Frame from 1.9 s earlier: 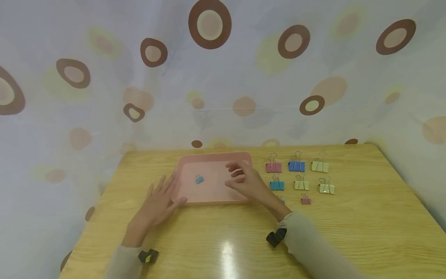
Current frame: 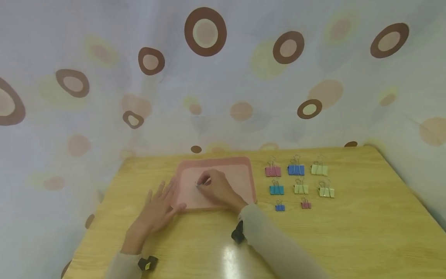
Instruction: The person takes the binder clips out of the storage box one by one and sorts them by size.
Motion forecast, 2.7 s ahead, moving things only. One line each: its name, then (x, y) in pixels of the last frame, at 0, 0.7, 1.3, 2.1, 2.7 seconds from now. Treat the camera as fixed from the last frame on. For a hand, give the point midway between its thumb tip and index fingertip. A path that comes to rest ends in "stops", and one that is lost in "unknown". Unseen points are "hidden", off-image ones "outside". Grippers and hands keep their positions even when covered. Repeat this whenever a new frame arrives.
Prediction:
small light blue binder clip: (198, 186) (228, 191) (263, 199) (308, 203) (324, 206)
right hand: (206, 184) (233, 189) (268, 195) (313, 199) (328, 203)

